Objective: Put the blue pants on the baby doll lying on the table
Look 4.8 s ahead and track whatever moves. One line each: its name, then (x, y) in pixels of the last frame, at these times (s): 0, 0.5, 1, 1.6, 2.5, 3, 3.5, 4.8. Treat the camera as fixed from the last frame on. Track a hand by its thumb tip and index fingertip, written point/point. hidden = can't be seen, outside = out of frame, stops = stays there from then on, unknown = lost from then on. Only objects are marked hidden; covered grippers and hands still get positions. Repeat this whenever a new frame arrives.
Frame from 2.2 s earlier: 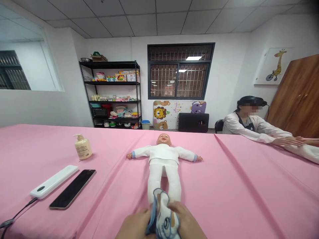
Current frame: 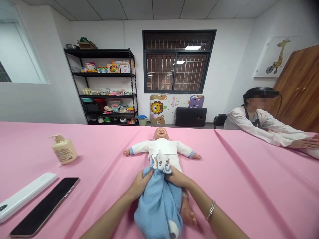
blue baby overall pants: (160, 194) (159, 186) (161, 180) (161, 186) (173, 203) (163, 185) (165, 180) (165, 188)
baby doll in white top: (161, 154) (161, 154) (161, 154) (161, 154) (161, 154) (160, 155) (161, 155) (164, 167)
left hand: (154, 171)/(158, 172) (153, 156)/(153, 155) (154, 160)/(156, 159) (164, 175)/(165, 164) (169, 185)/(183, 195) (158, 159)/(162, 157) (161, 171)/(166, 160) (144, 174)/(145, 175)
right hand: (166, 177)/(157, 166) (165, 178)/(161, 171) (173, 162)/(171, 158) (172, 158)/(169, 160) unknown

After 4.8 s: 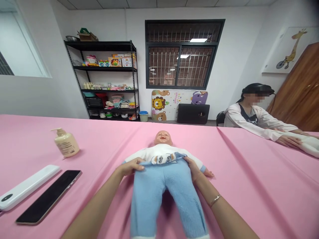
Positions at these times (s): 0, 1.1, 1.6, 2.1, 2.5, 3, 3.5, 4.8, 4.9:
left hand: (145, 169)/(146, 170) (143, 150)/(143, 154) (144, 155)/(146, 153) (149, 160)/(150, 151) (149, 158)/(148, 148) (148, 167)/(150, 164) (123, 151)/(119, 151) (177, 161)/(179, 157) (175, 160)/(180, 153)
right hand: (182, 155)/(177, 158) (180, 153)/(182, 154) (159, 142)/(159, 138) unknown

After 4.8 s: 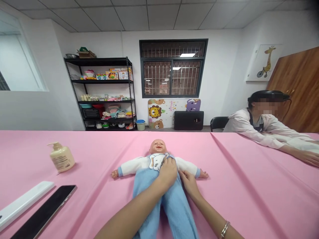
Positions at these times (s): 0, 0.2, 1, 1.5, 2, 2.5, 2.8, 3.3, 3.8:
left hand: (173, 169)/(175, 165) (171, 168)/(176, 161) (170, 167)/(170, 160) (177, 172)/(174, 161) (182, 185)/(183, 173) (172, 165)/(172, 155) (153, 163)/(148, 169) (146, 168)/(143, 175) (141, 185)/(146, 179)
right hand: (179, 171)/(178, 175) (182, 167)/(178, 170) (174, 170)/(170, 164) (179, 161)/(181, 163) (171, 155)/(172, 156) unknown

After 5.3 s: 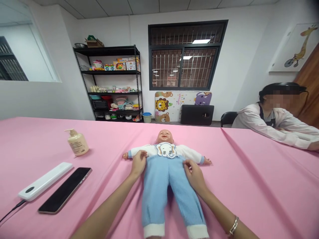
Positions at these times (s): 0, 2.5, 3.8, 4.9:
blue baby overall pants: (168, 179) (154, 174) (171, 178) (168, 173)
baby doll in white top: (166, 159) (155, 152) (169, 151) (166, 156)
right hand: (185, 166)/(183, 165) (163, 145)/(161, 147) (169, 141)/(173, 130) (196, 152)/(206, 150)

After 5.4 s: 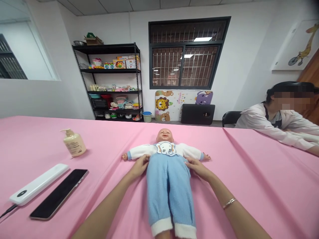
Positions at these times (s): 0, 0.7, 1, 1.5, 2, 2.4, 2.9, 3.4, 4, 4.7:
left hand: (150, 161)/(153, 158) (147, 157)/(149, 155) (150, 159)/(152, 153) (157, 149)/(156, 150) (161, 149)/(156, 147) (156, 150)/(152, 152) (154, 149)/(151, 155) stops
right hand: (185, 159)/(185, 164) (154, 233)/(161, 235) (158, 230)/(165, 224) (158, 226)/(169, 232) (174, 168)/(173, 170) (178, 153)/(180, 152) (188, 219)/(188, 214) (196, 226)/(199, 237) (197, 226)/(200, 234) (150, 230)/(156, 232)

